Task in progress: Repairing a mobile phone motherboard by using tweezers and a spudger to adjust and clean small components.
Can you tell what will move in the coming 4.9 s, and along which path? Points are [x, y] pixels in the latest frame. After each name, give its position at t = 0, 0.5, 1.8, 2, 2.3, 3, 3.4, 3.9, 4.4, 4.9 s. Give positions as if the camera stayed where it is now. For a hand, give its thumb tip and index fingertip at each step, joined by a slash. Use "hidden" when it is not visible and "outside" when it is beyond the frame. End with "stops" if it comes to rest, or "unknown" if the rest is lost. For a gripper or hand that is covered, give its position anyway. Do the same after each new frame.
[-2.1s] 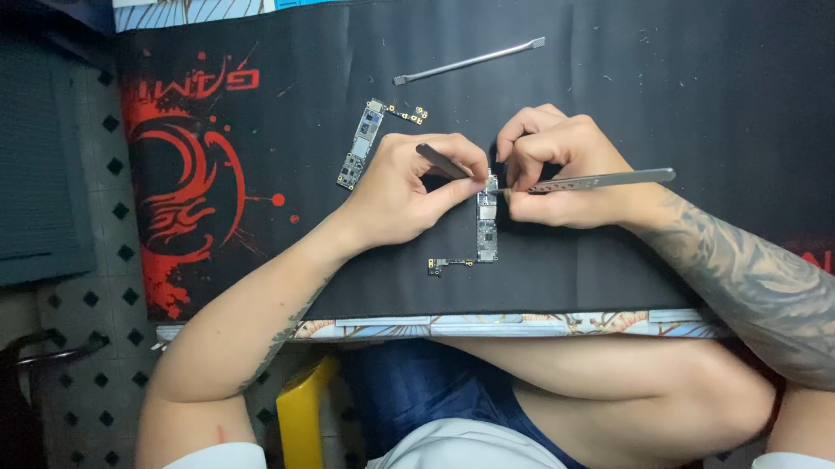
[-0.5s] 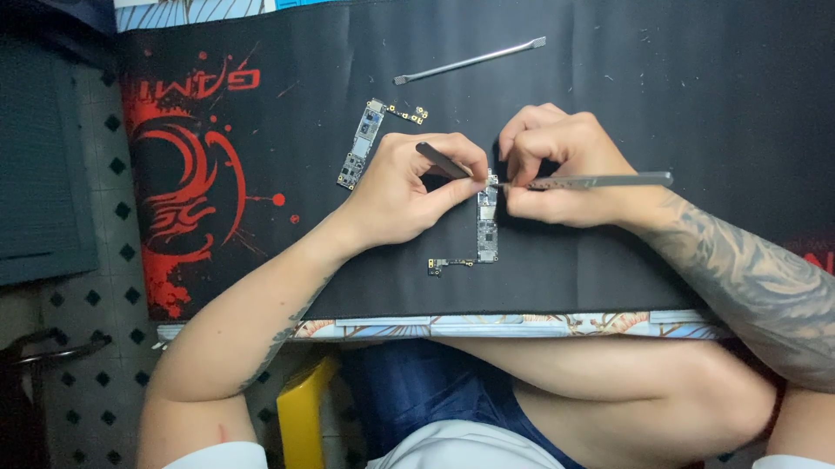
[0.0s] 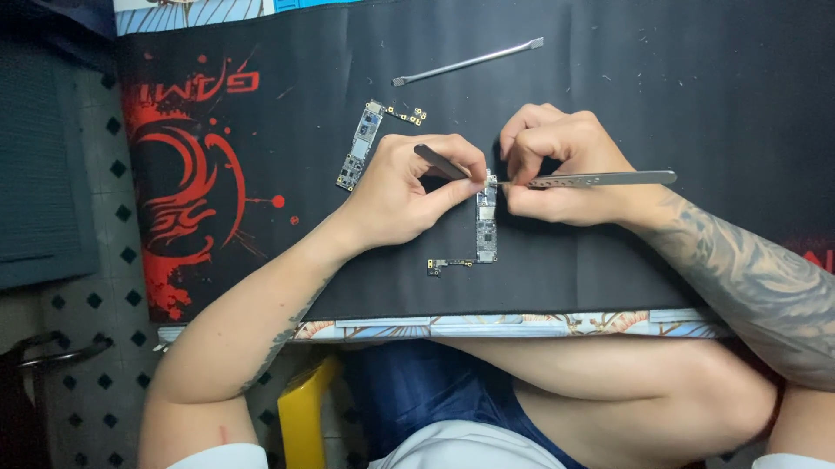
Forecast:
silver perforated tweezers: [594, 180] [591, 181] [588, 185] [587, 187] [588, 189] [592, 188] [591, 191] stops
right hand: [506, 186]/[523, 192] [499, 186]/[521, 190] [498, 191]/[525, 196] [494, 192]/[522, 195] [492, 196]/[519, 197] [495, 192]/[526, 195] [497, 193]/[527, 199] stops

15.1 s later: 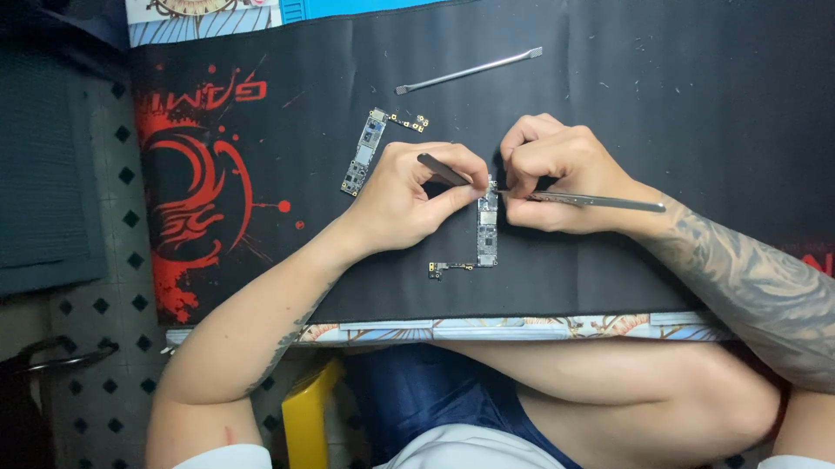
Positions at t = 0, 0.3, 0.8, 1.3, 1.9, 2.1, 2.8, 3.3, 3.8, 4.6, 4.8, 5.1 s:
silver perforated tweezers: [584, 199] [587, 195] [585, 197] [573, 155] [599, 167] [610, 156] [585, 185] [585, 182] stops
black tweezers: [449, 173] [448, 173] [447, 173] [426, 157] [442, 191] [450, 203] stops
left hand: [481, 182]/[490, 183] [479, 181]/[491, 182] [481, 185]/[490, 183] [469, 175]/[466, 175] [476, 201]/[480, 204] [483, 212]/[488, 218] [486, 205]/[488, 211] stops
right hand: [492, 203]/[523, 203] [494, 200]/[523, 200] [489, 202]/[524, 202] [493, 144]/[512, 144] [511, 165]/[535, 166] [511, 172]/[546, 176] [496, 211]/[524, 212] [501, 211]/[523, 212] [503, 205]/[533, 205] [505, 206]/[538, 206] [504, 214]/[530, 213] [509, 209]/[540, 209]

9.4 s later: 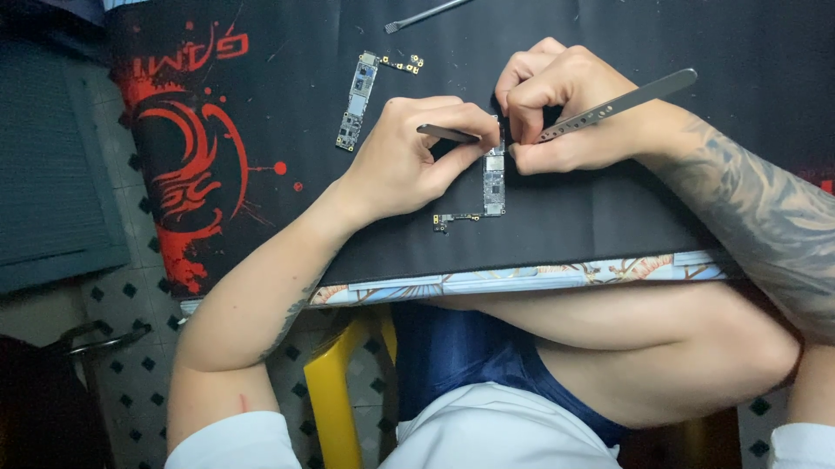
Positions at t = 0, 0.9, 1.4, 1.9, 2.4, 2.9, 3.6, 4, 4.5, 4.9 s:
silver perforated tweezers: [604, 109] [604, 110] [601, 110] [602, 109] [638, 57] [640, 50] [600, 96] [593, 109] stops
black tweezers: [453, 134] [452, 135] [452, 134] [452, 134] [433, 110] [444, 128] [440, 126] [443, 124] [441, 119] [441, 117]
left hand: [489, 140]/[491, 149] [489, 140]/[491, 149] [488, 140]/[493, 149] [489, 140]/[495, 149] [488, 126]/[485, 126] [493, 145]/[490, 148] [474, 144]/[479, 149] stops
right hand: [513, 155]/[546, 152] [512, 155]/[544, 152] [512, 154]/[540, 151] [511, 152]/[540, 153] [515, 92]/[553, 85] [525, 80]/[568, 86] [506, 148]/[539, 137] [500, 156]/[526, 148] stops

